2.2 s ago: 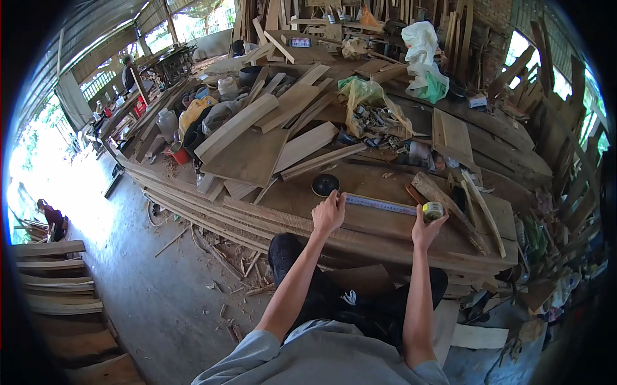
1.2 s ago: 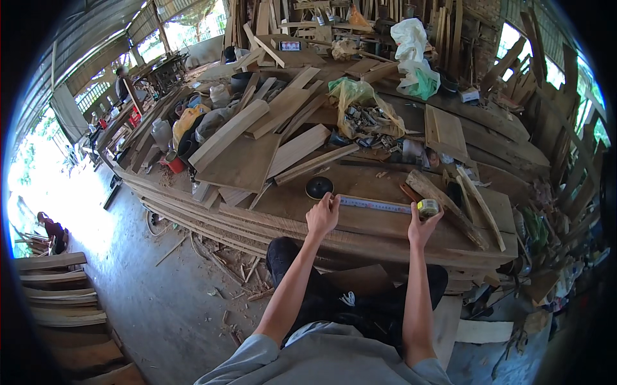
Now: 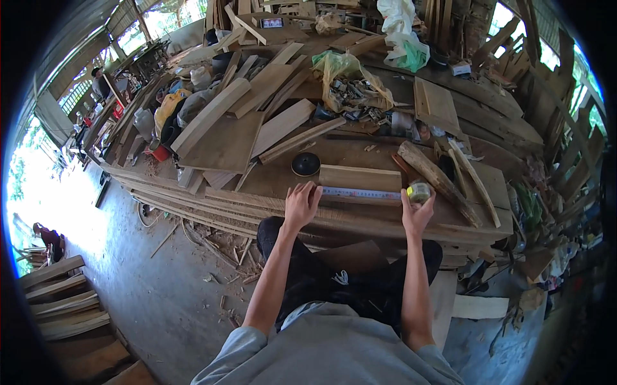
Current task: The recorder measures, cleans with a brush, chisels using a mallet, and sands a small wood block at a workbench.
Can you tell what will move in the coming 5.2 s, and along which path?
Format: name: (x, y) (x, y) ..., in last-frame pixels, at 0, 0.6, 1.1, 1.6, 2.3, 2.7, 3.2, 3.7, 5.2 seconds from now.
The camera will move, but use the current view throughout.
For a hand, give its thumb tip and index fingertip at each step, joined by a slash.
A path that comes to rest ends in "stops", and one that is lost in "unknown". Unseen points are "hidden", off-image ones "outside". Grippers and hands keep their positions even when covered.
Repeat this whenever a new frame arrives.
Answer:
yellow tape measure: (418, 193) (418, 197) (414, 173) (417, 166) (413, 168) (413, 167) (413, 167) (413, 168) (418, 198)
left hand: (320, 186)/(313, 193) (318, 186)/(314, 194) (321, 186)/(316, 195) (321, 185)/(316, 194) (320, 186)/(315, 195) (321, 185)/(314, 196) (320, 186)/(315, 195) (320, 186)/(314, 195) (318, 167)/(311, 175)
right hand: (404, 190)/(425, 184) (403, 194)/(423, 190) (403, 173)/(422, 164) (404, 164)/(425, 155) unknown

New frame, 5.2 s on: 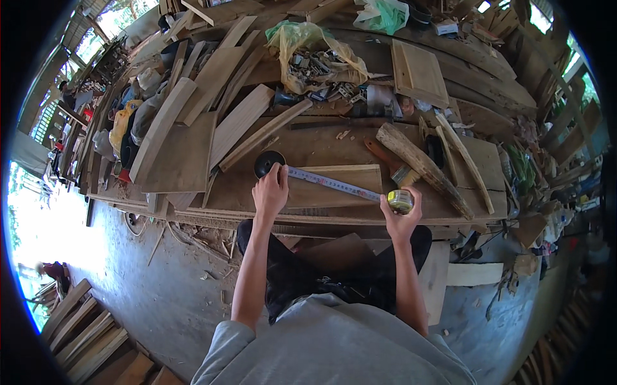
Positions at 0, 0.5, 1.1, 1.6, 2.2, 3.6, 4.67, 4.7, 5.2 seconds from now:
yellow tape measure: (400, 200) (408, 192) (401, 170) (411, 170) (455, 179) (469, 183) stops
small rectangular wood block: (335, 186) (335, 186) (335, 186) (335, 186) (328, 183) (324, 173) stops
wooden-handled chisel: (333, 120) (333, 120) (333, 120) (333, 120) (333, 120) (335, 122) (365, 183) stops
left hand: (285, 166)/(278, 175) (283, 197)/(277, 208) (280, 180)/(275, 189) (334, 192)/(317, 158) (329, 204)/(321, 165) (353, 129)/(350, 117) (322, 150)/(323, 139) (307, 142)/(308, 133) (336, 191)/(341, 163)
right hand: (382, 196)/(402, 188) (390, 195)/(414, 181) (384, 171)/(405, 159) (401, 170)/(419, 158) (444, 172)/(452, 171) (358, 193)/(372, 181) (374, 200)/(381, 182) (372, 201)/(378, 183) (365, 204)/(372, 192)

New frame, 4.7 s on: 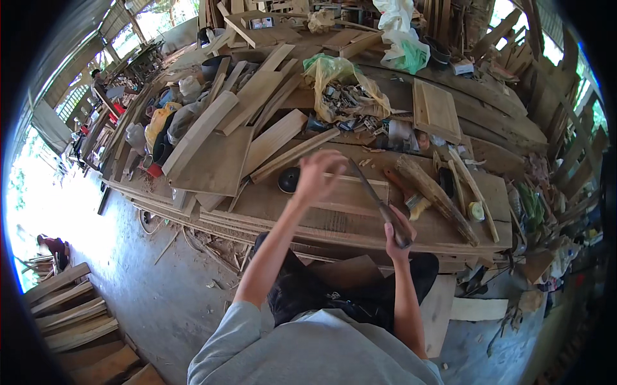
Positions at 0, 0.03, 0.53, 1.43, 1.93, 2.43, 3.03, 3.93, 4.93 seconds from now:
wooden-handled chisel: (382, 205) (381, 205) (379, 208) (372, 205) (371, 205) (371, 205) (372, 204) (294, 144) (337, 137)
thin pale wood stick: hidden hidden hidden (462, 163) (462, 163) (466, 158) (466, 152) (342, 192) (346, 190)
left hand: (346, 172)/(348, 163) (333, 164)/(334, 157) (354, 211)/(361, 185) (367, 208)/(369, 185) (376, 205)/(370, 182) (377, 207)/(370, 183) (370, 201)/(369, 182) (314, 120)/(313, 130) (364, 121)/(354, 131)
right hand: (389, 222)/(395, 206) (386, 222)/(392, 207) (380, 225)/(387, 215) (403, 209)/(407, 203) (460, 183)/(462, 174) (457, 176)/(457, 169) (470, 144)/(473, 139) (364, 194)/(365, 190) (363, 195)/(364, 191)

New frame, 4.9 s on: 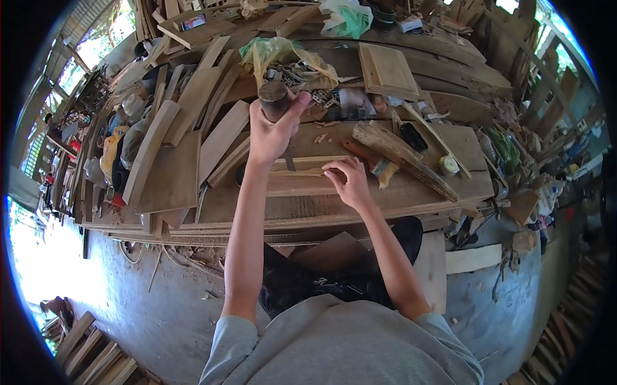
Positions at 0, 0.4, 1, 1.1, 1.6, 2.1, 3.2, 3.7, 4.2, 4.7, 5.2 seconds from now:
wooden-handled chisel: (280, 120) (269, 116) (281, 112) (282, 114) (287, 105) (295, 102) (288, 104) (283, 107) (278, 137) (258, 126) (254, 113)
rough wooden club mallet: (403, 157) (403, 157) (404, 154) (399, 150) (366, 52) (313, 61) (354, 23) (351, 132) (347, 195) (344, 194) (339, 193)
thin pale wood stick: (304, 173) (288, 179) stops
left hand: (305, 97)/(297, 110) (294, 86)/(284, 98) (306, 93)/(304, 100) (310, 98)/(307, 105) (310, 95)/(301, 106) (314, 96)/(303, 109) (314, 100)/(304, 112) (308, 102)/(303, 111) (303, 122)/(292, 135) (278, 96)/(273, 115) (260, 69)/(254, 81)
right hand: (327, 172)/(327, 168) (331, 172)/(331, 161) (405, 165)/(413, 143) (406, 163)/(415, 143) (400, 87)/(400, 35) (348, 93)/(322, 34) (348, 65)/outside (351, 159)/(364, 108) (346, 213)/(354, 179) (344, 215)/(354, 181) (340, 212)/(352, 178)

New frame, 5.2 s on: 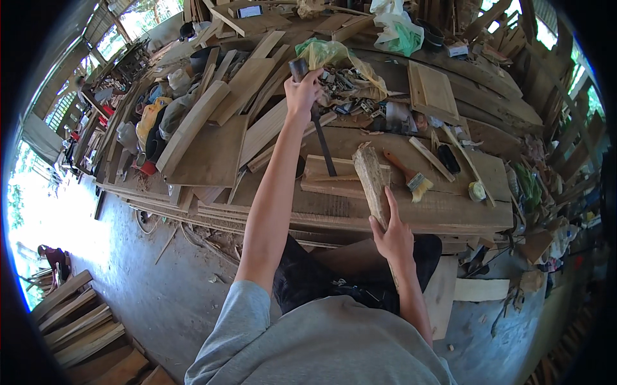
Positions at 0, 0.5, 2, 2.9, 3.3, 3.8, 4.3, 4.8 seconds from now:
wooden-handled chisel: (311, 108) (285, 111) (377, 109) (376, 104) (376, 107) (371, 110) (370, 111) (335, 112)
rough wooden club mallet: (377, 199) (377, 200) (445, 142) (416, 75) (428, 83) (455, 90) (397, 206) (381, 202)
left hand: (325, 68)/(317, 78) (258, 75)/(258, 89) (396, 108)/(386, 114) (393, 105)/(384, 112) (393, 109)/(381, 116) (388, 113)/(376, 120) (389, 114)/(378, 121) (353, 94)/(339, 100)
right hand: (374, 218)/(391, 187) (376, 221)/(391, 190) (437, 164)/(459, 133) (431, 113)/(420, 59) (438, 122)/(432, 62) (450, 120)/(460, 61) (393, 214)/(407, 183) (376, 223)/(391, 193)

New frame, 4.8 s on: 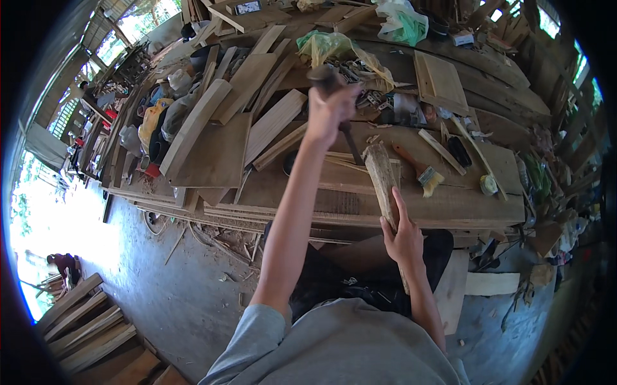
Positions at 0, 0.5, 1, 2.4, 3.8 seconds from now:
wooden-handled chisel: (335, 106) (276, 109) (308, 94) (340, 87) (331, 96)
rough wooden club mallet: (388, 197) (385, 195) (384, 196) (441, 65) (385, 90)
left hand: (352, 86)/(338, 93) (270, 70)/(273, 87) (323, 63)/(321, 85) (359, 81)/(348, 85) (350, 87)/(341, 93)
right hand: (383, 219)/(398, 188) (382, 219)/(397, 189) (383, 220)/(396, 189) (401, 54)/outside (402, 130)/(402, 62)

